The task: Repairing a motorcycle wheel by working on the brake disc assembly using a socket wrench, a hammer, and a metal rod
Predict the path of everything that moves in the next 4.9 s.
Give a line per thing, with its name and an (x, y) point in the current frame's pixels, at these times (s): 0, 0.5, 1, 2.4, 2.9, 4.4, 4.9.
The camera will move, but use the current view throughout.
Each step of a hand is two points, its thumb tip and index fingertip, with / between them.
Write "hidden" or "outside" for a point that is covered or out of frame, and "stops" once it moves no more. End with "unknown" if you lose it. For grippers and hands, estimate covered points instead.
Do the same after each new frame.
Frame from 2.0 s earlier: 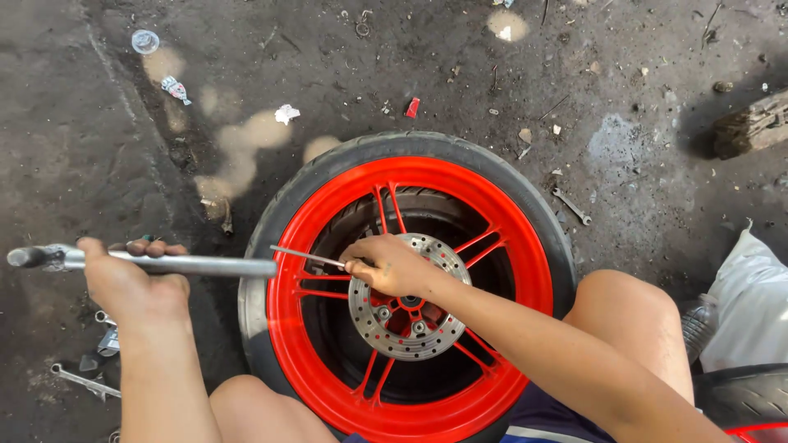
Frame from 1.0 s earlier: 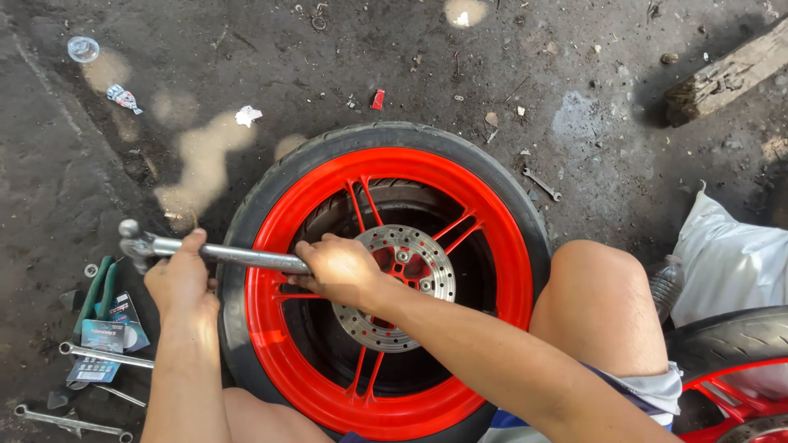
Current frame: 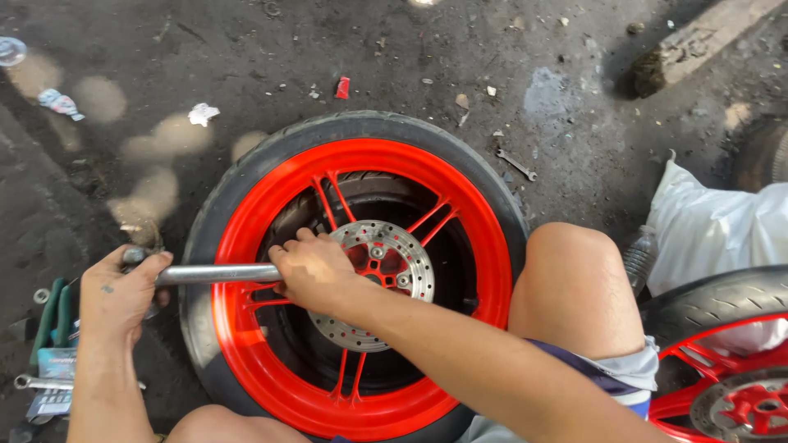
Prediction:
steel claw hammer with tubular handle: (203, 273) (210, 281) (214, 285) (229, 328) (225, 324) (247, 327) (245, 335)
left hand: (168, 255)/(155, 269) (158, 269)/(147, 290) (150, 279)/(145, 300) (171, 337)/(173, 353) (164, 336)/(167, 352) (177, 351)/(173, 366) (176, 362)/(172, 375)
right hand: (277, 288)/(284, 264) (287, 283)/(293, 268) (303, 278)/(297, 266) (303, 301)/(300, 283) (292, 297)/(295, 282) (284, 349)/(297, 330) (263, 293)/(282, 291)

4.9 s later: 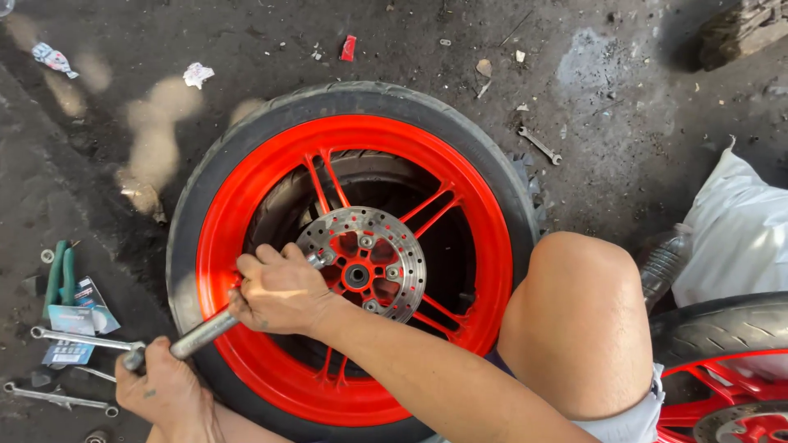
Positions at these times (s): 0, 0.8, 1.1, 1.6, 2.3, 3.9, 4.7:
steel claw hammer with tubular handle: (222, 322) (225, 328) (229, 335) (240, 340) (279, 375) outside outside
long thin metal hex key: hidden hidden hidden hidden hidden (277, 326) (320, 316)
left hand: (159, 339)/(155, 352) (167, 351)/(161, 363) (176, 365)/(164, 368) (181, 381)/(182, 395) (237, 427)/(241, 432) outside (364, 287)/(378, 279)
right hand: (229, 290)/(254, 284) (237, 296)/(264, 292) (236, 304)/(260, 295) (241, 312)/(270, 304) (271, 345)/(293, 323) (337, 241)/(326, 238) (378, 208)/(361, 205)

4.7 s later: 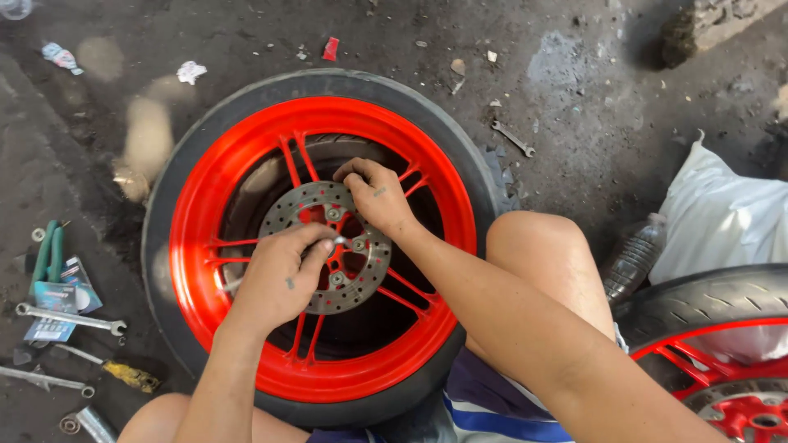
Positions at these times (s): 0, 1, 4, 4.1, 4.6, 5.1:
steel claw hammer with tubular handle: (98, 428) (98, 428) hidden (371, 344) (367, 326) (377, 311)
long thin metal hex key: (283, 263) (296, 268) (300, 243) stops
left hand: (328, 240)/(342, 236) (347, 249)/(356, 250) unknown
right hand: (350, 179)/(334, 177) (331, 188)/(323, 185) (252, 242)/(234, 238) (257, 242)/(234, 240) (260, 241)/(237, 242) (263, 243)/(242, 244)

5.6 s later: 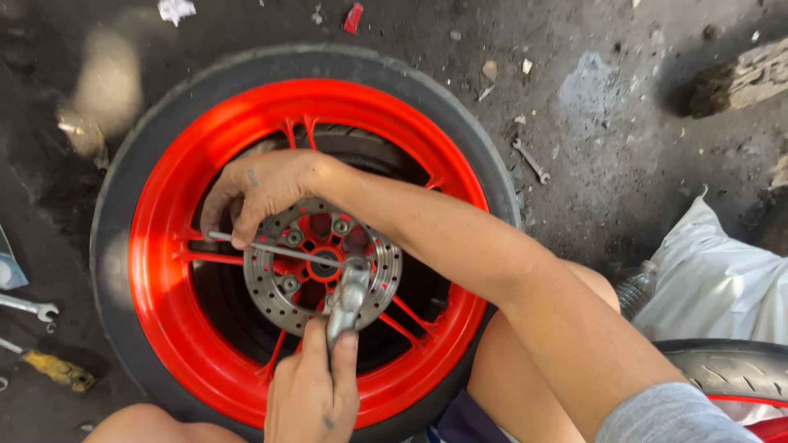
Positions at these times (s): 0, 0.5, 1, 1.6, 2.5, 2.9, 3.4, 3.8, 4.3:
steel claw hammer with tubular handle: (341, 320) (332, 325) outside (39, 221) (148, 229) (185, 249) (222, 260) (221, 264) (217, 272)
long thin metal hex key: (286, 251) (285, 251) (271, 264) (254, 267) (343, 267) hidden hidden hidden hidden
left hand: (347, 338)/(330, 325) (336, 338)/(322, 316) outside outside (57, 185)/(45, 246) (135, 199)/(93, 240) (143, 227)/(118, 262) (142, 223)/(129, 245) (140, 243)/(128, 259)
right hand: (241, 246)/(207, 239) (238, 244)/(205, 240) (275, 204)/(276, 206) (321, 260)/(300, 245) (212, 272)/(249, 251) (242, 276)/(275, 250) (409, 251)/(394, 269) (244, 250)/(264, 251) (250, 249)/(270, 264)

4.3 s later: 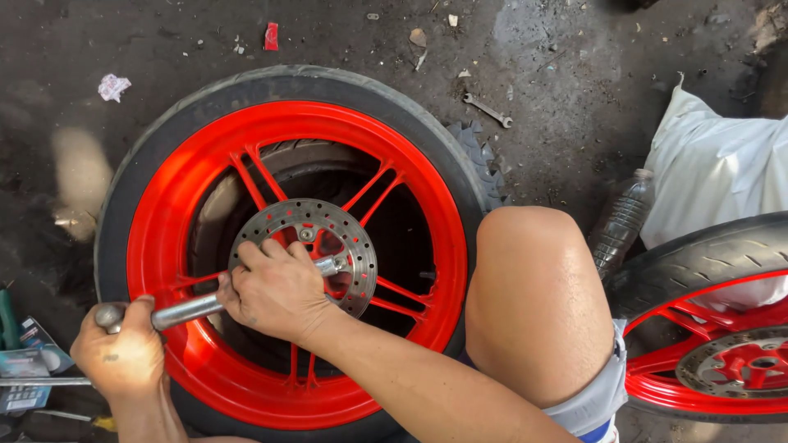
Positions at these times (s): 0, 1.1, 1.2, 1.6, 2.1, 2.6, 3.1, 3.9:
steel claw hammer with tubular handle: (212, 303) (217, 314) (212, 322) (213, 319) (219, 332) (231, 354) (263, 386) (258, 357)
left hand: (144, 298)/(139, 314) (151, 310)/(152, 322) (149, 329)/(154, 343) (150, 324)/(151, 338) (154, 340)/(156, 370) (172, 377)/(176, 390) (209, 422)/(225, 437) (190, 405)/(198, 422)
right hand: (222, 275)/(249, 283) (224, 283)/(252, 288) (221, 286)/(249, 294) (218, 286)/(247, 290) (223, 300)/(249, 299) (227, 318)/(256, 316) (255, 347)/(280, 334) (338, 280)/(314, 269)

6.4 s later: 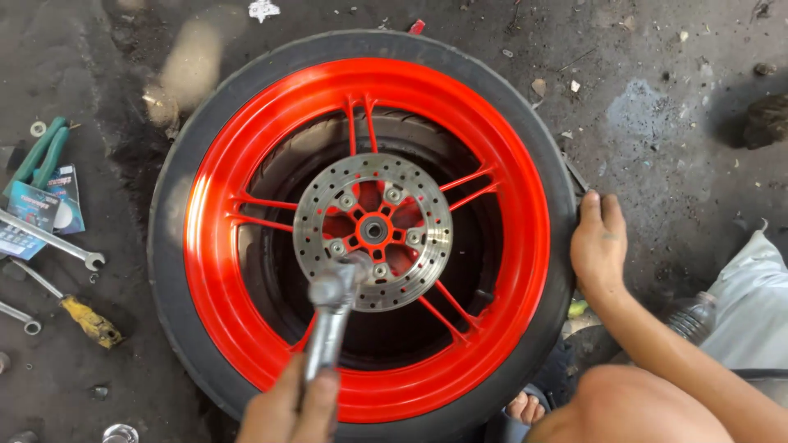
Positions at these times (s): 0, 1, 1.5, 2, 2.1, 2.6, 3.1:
steel claw hammer with tubular handle: (324, 351) (331, 392) (363, 337) (77, 422) (26, 437) outside outside
long thin metal hex key: hidden hidden hidden (627, 145) (573, 155) (329, 294) (304, 261)
left hand: (328, 375)/(336, 366) (357, 392)/(354, 383) (362, 379)/(350, 366) unknown
right hand: (593, 195)/(585, 204) (599, 194)/(590, 202) (596, 197)/(605, 196) (690, 168)/(664, 197) (644, 179)/(623, 206) (426, 263)/(410, 263) (492, 257)/(496, 256)

